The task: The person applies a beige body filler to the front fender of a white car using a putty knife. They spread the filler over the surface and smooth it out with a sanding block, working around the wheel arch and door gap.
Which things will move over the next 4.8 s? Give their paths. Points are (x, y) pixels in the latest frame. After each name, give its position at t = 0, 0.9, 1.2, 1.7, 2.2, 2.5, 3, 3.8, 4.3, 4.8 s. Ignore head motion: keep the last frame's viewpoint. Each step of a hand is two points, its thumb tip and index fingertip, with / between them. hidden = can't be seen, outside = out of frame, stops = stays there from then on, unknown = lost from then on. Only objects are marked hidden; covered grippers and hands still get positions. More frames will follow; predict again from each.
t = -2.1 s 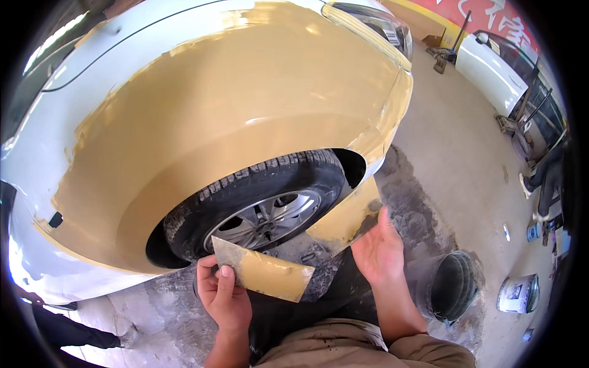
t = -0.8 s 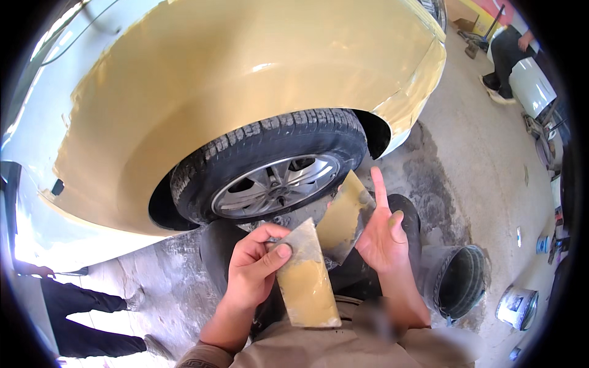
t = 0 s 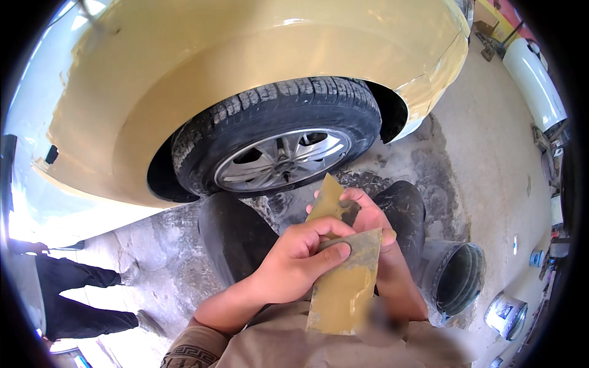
metal putty spreader coated with beige filler: (345, 283) (301, 231) (307, 230) (286, 217) (303, 174) (349, 152) (349, 145) (192, 163) (197, 168) (206, 167)
metal putty spreader coated with beige filler: (329, 204) (356, 196) (357, 208) (387, 194) (405, 184) (425, 181) (431, 150) (465, 38) (464, 40) (447, 64)
left hand: (346, 249)/(354, 242) (259, 217)/(257, 201) (272, 221)/(263, 206) (234, 212)/(228, 194) (253, 195)/(240, 179) (299, 182)/(280, 164) (329, 195)/(299, 172) (149, 196)/(146, 188) (156, 196)/(149, 186) (159, 191)/(150, 177)
right hand: (392, 236)/(341, 192) (392, 192)/(373, 174) (393, 230)/(366, 189) (338, 255)/(326, 231) (420, 190)/(418, 167) (432, 195)/(438, 175) (402, 196)/(405, 165) (471, 58)/(466, 40) (466, 61)/(466, 40) (447, 85)/(452, 63)

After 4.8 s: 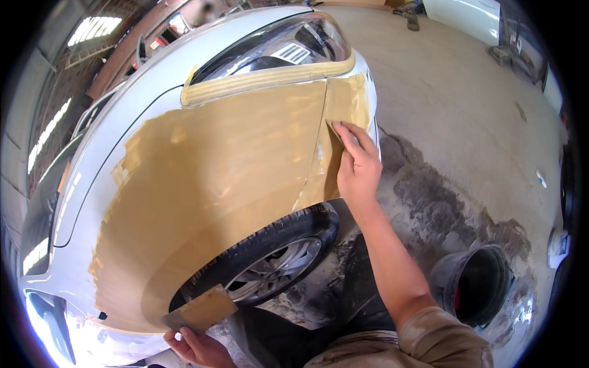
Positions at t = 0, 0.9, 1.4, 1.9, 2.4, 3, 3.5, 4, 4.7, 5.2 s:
metal putty spreader coated with beige filler: (202, 311) (202, 322) (206, 319) (209, 318) (204, 329) (205, 327) (216, 317) (214, 328) (223, 323) (229, 321)
metal putty spreader coated with beige filler: (339, 130) (345, 81) (335, 108) (322, 163) (358, 135) (340, 84) (337, 160) (371, 105) (362, 107) (356, 151)
left hand: (178, 333)/(171, 325) (186, 338)/(181, 334) (184, 336)/(182, 330) (186, 334)/(180, 327) (181, 346)/(173, 339) (182, 344)/(176, 338) (191, 333)/(182, 326) (188, 342)/(179, 334) (200, 339)/(193, 332) (204, 336)/(194, 329)
right hand: (352, 149)/(340, 127) (362, 102)/(348, 81) (347, 129)/(335, 105) (330, 184)/(322, 158) (366, 155)/(357, 132) (356, 100)/(340, 83) (336, 178)/(328, 157) (382, 118)/(368, 105) (366, 123)/(353, 109) (359, 168)/(347, 151)

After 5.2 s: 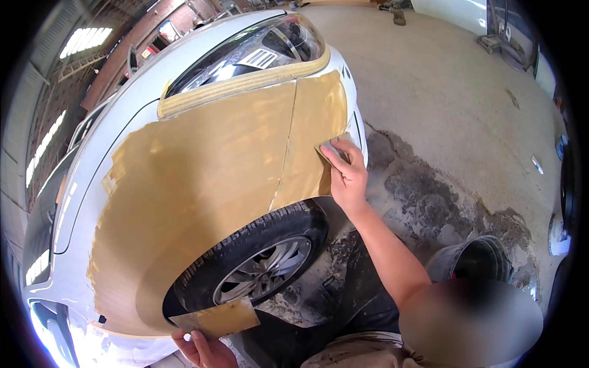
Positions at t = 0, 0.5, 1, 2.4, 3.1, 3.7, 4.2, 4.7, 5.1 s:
metal putty spreader coated with beige filler: (217, 319) (216, 326) (209, 333) (204, 337) (213, 332) (220, 332) (211, 336) (217, 332) (217, 329)
metal putty spreader coated with beige filler: (335, 148) (339, 174) (354, 152) (340, 82) (376, 135) (348, 196) (300, 189) (307, 186) (298, 210)
left hand: (194, 334)/(185, 327) (191, 342)/(180, 334) (185, 350)/(177, 341) (178, 352)/(175, 346) (186, 347)/(177, 338) (193, 350)/(182, 341) (187, 349)/(181, 342) (193, 346)/(181, 335) (193, 343)/(181, 333)
right hand: (339, 165)/(325, 149) (351, 180)/(339, 166) (362, 143)/(361, 138) (350, 92)/(341, 81) (378, 144)/(373, 131) (350, 206)/(352, 186) (301, 208)/(292, 187) (308, 205)/(303, 187) (298, 228)/(288, 211)

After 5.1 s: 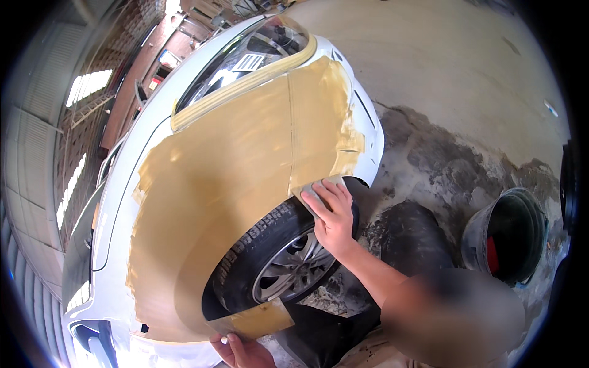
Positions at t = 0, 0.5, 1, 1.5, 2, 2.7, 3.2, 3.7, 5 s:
metal putty spreader coated with beige filler: (254, 321) (256, 320) (264, 320) (266, 320) (264, 327) (271, 325) stops
metal putty spreader coated with beige filler: (318, 193) (335, 174) (344, 160) (337, 196) (307, 174) (327, 188) (314, 171) (336, 172) (321, 170)
left hand: (230, 337)/(219, 328) (230, 337)/(223, 331) (239, 335)/(233, 330) (239, 336)/(229, 328) (241, 341)/(232, 334) (248, 339)/(236, 333) (246, 342)/(239, 338) stops
right hand: (322, 211)/(307, 195) (335, 189)/(329, 172) (345, 173)/(339, 158) (338, 210)/(329, 196) (310, 190)/(300, 167) (324, 205)/(311, 203) (316, 192)/(302, 194) (339, 184)/(324, 188) (332, 182)/(317, 165)

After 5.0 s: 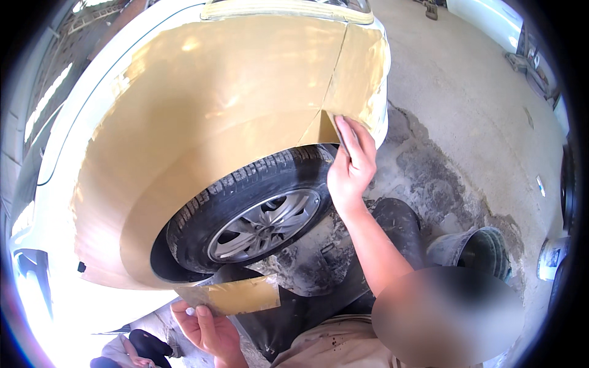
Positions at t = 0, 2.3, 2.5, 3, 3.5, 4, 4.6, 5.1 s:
metal putty spreader coated with beige filler: (231, 296) (222, 300) (221, 300) (219, 299) (214, 295) (213, 293) (220, 292) (263, 278)
metal putty spreader coated with beige filler: (339, 131) (376, 71) (374, 79) (369, 101) (366, 127) (347, 151) (358, 196) (353, 202)
left hand: (199, 310)/(189, 301) (192, 312)/(182, 305) (192, 312)/(183, 305) (193, 310)/(185, 303) (192, 304)/(184, 297) (190, 302)/(184, 295) (195, 300)/(187, 292) (226, 282)/(222, 271)
right hand: (344, 148)/(340, 124) (379, 84)/(357, 73) (377, 95)/(355, 82) (369, 117)/(348, 102) (357, 146)/(338, 127) (338, 166)/(321, 150) (363, 202)/(364, 177) (380, 206)/(374, 168)

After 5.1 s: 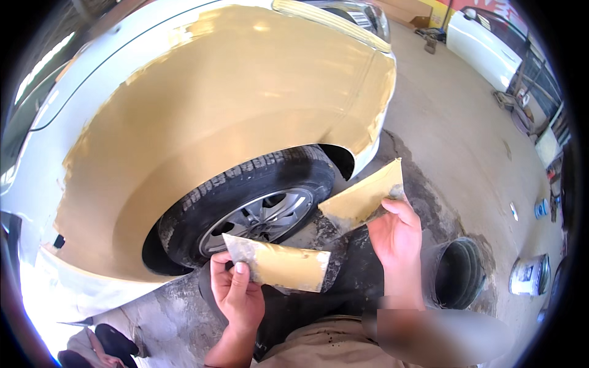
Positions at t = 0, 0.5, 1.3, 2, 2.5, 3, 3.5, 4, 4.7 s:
metal putty spreader coated with beige filler: (278, 265) (282, 263) (271, 283) (254, 263) (254, 266) (242, 221) (228, 222) stops
metal putty spreader coated with beige filler: (366, 197) (334, 241) (352, 238) (365, 220) (328, 247) (368, 196) (376, 153) (369, 151) (369, 149)
left hand: (239, 268)/(234, 257) (243, 267)/(238, 251) (235, 275)/(235, 258) (222, 277)/(211, 264) (239, 301)/(210, 287) (219, 241)/(204, 230) (216, 203)/(211, 199) stops
right hand: (391, 201)/(385, 170) (370, 249)/(348, 220) (354, 229)/(350, 222) (379, 211)/(374, 200) (314, 279)/(305, 271) (376, 211)/(372, 198) (377, 161)/(378, 149) (369, 162)/(372, 149) (373, 156)/(374, 145)

